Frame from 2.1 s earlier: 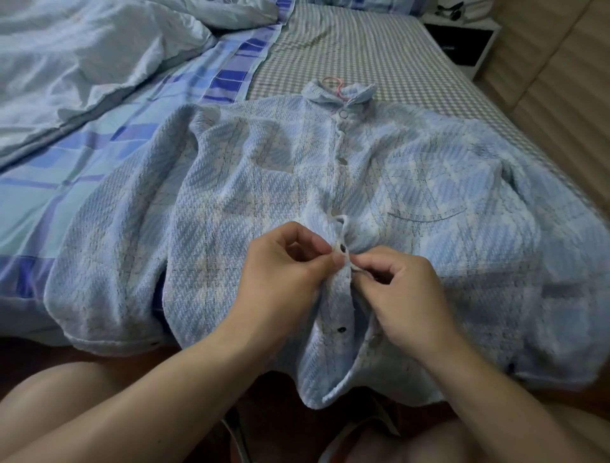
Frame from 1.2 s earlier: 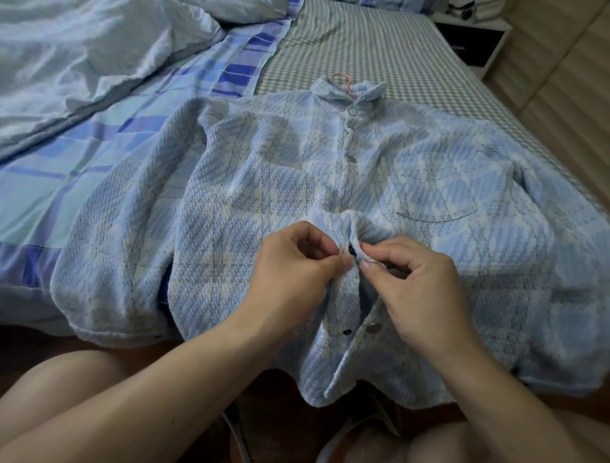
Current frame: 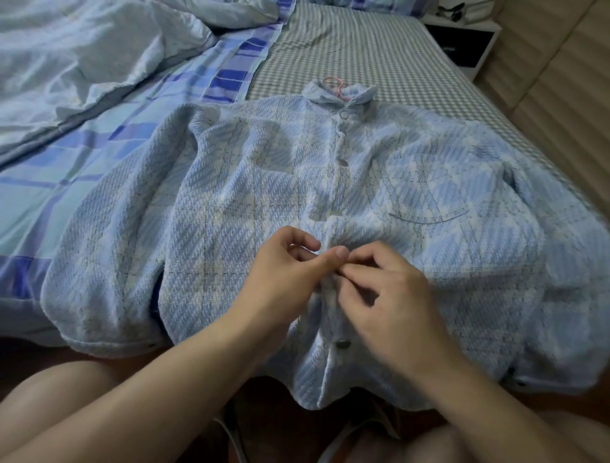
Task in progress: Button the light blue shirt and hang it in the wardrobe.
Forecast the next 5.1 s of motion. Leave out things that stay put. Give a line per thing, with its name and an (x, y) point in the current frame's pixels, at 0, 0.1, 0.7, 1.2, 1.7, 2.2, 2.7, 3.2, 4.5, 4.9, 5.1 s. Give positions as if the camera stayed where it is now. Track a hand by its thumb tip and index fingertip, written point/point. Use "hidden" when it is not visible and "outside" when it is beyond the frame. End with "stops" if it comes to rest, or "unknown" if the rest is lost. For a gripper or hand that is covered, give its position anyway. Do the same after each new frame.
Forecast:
light blue plaid shirt: (338, 215) (339, 215) (335, 221) (340, 238) (343, 229) (350, 187) (347, 193) (355, 193) (339, 197) (336, 200) (335, 202)
pink clothes hanger: (338, 90) (338, 90) (338, 90) (337, 88) (341, 57) (338, 70) stops
left hand: (344, 249)/(320, 248) (341, 253)/(317, 247) (342, 268)/(323, 264) (303, 186)/(296, 181) (307, 162)/(302, 156) (292, 165)/(290, 144) (331, 247)/(333, 209) (385, 272)/(340, 274) (350, 293)/(347, 281) (346, 297)/(357, 292) (346, 298)/(342, 287)
right hand: (342, 271)/(333, 272) (348, 268)/(335, 259) (402, 162)/(394, 150) (399, 138)/(399, 110) (406, 82)/(409, 88) (377, 109)/(382, 97) (334, 259)/(362, 199) (478, 267)/(473, 253) (359, 278)/(356, 285) (355, 290)/(350, 288) (351, 296)/(346, 290)

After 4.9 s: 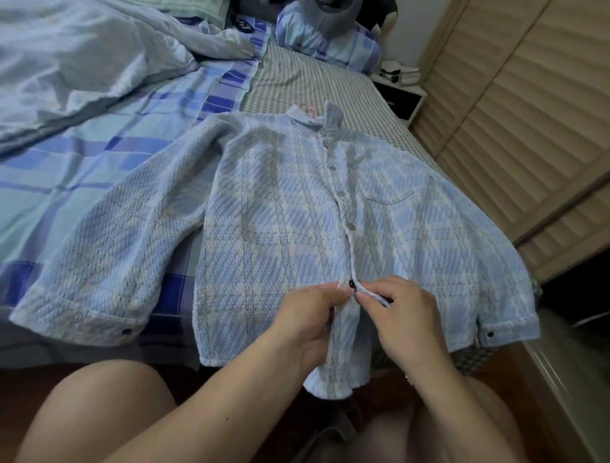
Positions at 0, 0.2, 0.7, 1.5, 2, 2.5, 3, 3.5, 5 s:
light blue plaid shirt: (343, 220) (343, 221) (343, 221) (351, 223) (341, 224) (407, 235) (351, 234) (340, 228) (325, 208)
left hand: (351, 295)/(356, 292) (352, 296)/(346, 288) (355, 281)/(352, 291) (337, 279)/(337, 249) (370, 314)/(376, 290) (501, 124)/(506, 110) (262, 257)/(274, 254) (271, 225)/(274, 238) (281, 231)/(285, 234)
right hand: (357, 289)/(353, 288) (355, 294)/(350, 290) (349, 301)/(353, 292) (403, 306)/(392, 301) (517, 327)/(521, 326) outside (374, 300)/(361, 291) (363, 217)/(369, 186) (313, 242)/(301, 236)

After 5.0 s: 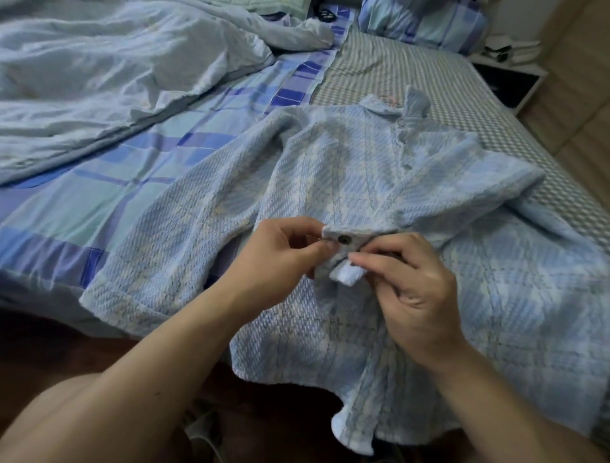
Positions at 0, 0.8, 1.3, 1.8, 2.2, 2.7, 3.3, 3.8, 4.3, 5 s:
light blue plaid shirt: (391, 220) (392, 215) (391, 215) (396, 221) (403, 223) (427, 255) (419, 256) (420, 261) (405, 247) (414, 249)
left hand: (332, 244)/(336, 248) (342, 257)/(347, 260) (348, 254)/(340, 257) (344, 256)/(325, 258) (353, 257)/(353, 237) (472, 300)/(492, 255) (196, 298)/(176, 251) (115, 273)/(97, 295) (312, 298)/(323, 286) (393, 360)/(402, 360)
right hand: (371, 261)/(356, 252) (364, 258)/(367, 257) (353, 261)/(351, 244) (354, 265)/(359, 266) (363, 263)/(363, 250) outside (425, 286)/(400, 268) (346, 295)/(348, 256) (495, 320)/(497, 299) (459, 303)/(454, 296)

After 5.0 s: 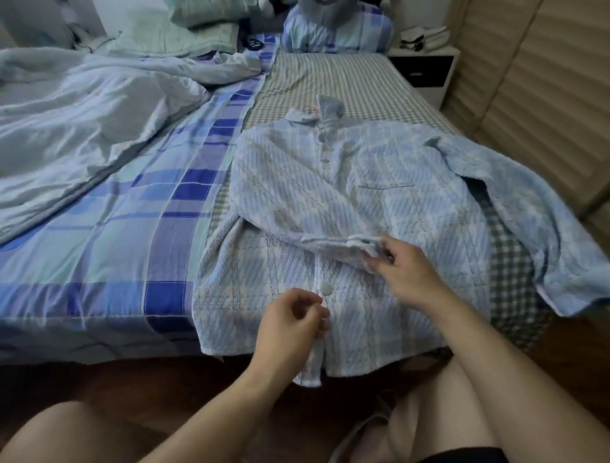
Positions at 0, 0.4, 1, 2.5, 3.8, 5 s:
light blue plaid shirt: (338, 224) (341, 218) (337, 222) (326, 229) (331, 227) (330, 209)
left hand: (316, 306)/(321, 304) (337, 261)/(308, 228) (254, 295)/(267, 280) (265, 305)/(247, 307) (253, 312)/(238, 305) (278, 147)/(274, 131)
right hand: (360, 253)/(354, 249) (346, 219)/(308, 235) (342, 221)/(345, 217) (274, 291)/(272, 296) (307, 282)/(293, 288) (370, 142)/(362, 144)

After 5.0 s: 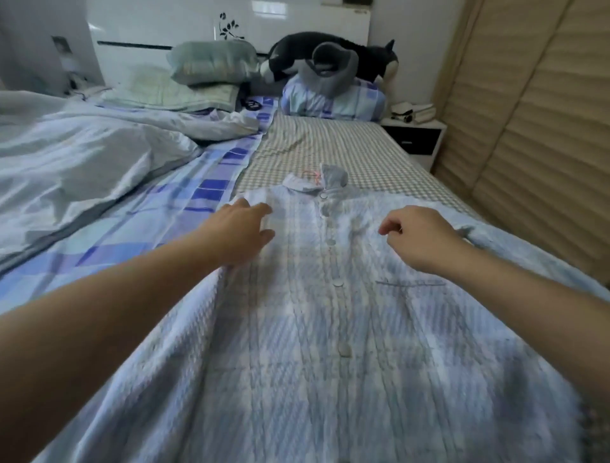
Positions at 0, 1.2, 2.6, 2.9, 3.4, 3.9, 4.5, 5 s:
light blue plaid shirt: (338, 310) (395, 160) hidden hidden hidden hidden hidden hidden
pink clothes hanger: (315, 178) (388, 14) hidden hidden hidden hidden hidden hidden
left hand: (275, 228)/(271, 205) outside unknown
right hand: (392, 229)/(380, 230) (513, 31)/(508, 31) unknown

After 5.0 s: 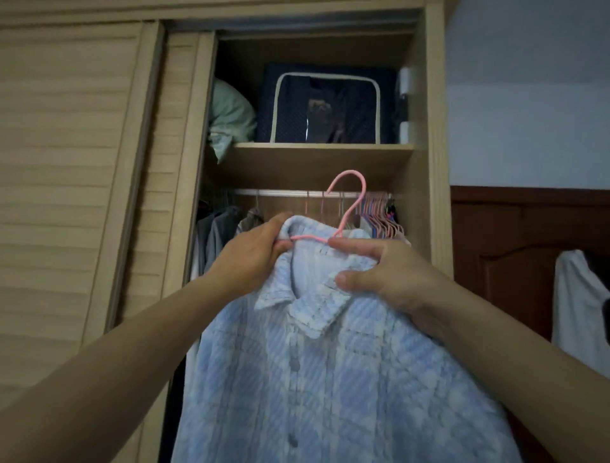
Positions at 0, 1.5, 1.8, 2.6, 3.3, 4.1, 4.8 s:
light blue plaid shirt: (315, 382) (291, 275) (291, 273) (293, 278) (279, 284) (269, 282) (269, 282)
pink clothes hanger: (338, 233) (281, 207) (284, 206) (284, 213) (256, 209) (241, 208) (241, 208)
salmon pink clothes hanger: (307, 207) (307, 207) (307, 207) (307, 207) (307, 207) (304, 224) (243, 211)
left hand: (290, 239)/(292, 212) (190, 234)/(192, 213) (189, 234)/(192, 213) (190, 234)/(192, 214) (190, 235)/(192, 214) (191, 237)/(193, 216) (216, 248)/(215, 226)
right hand: (340, 284)/(331, 247) (283, 221)/(288, 210) (287, 219)/(291, 209) (287, 225)/(289, 218) (265, 237)/(264, 222) (303, 227)/(309, 228) (227, 221)/(224, 221)

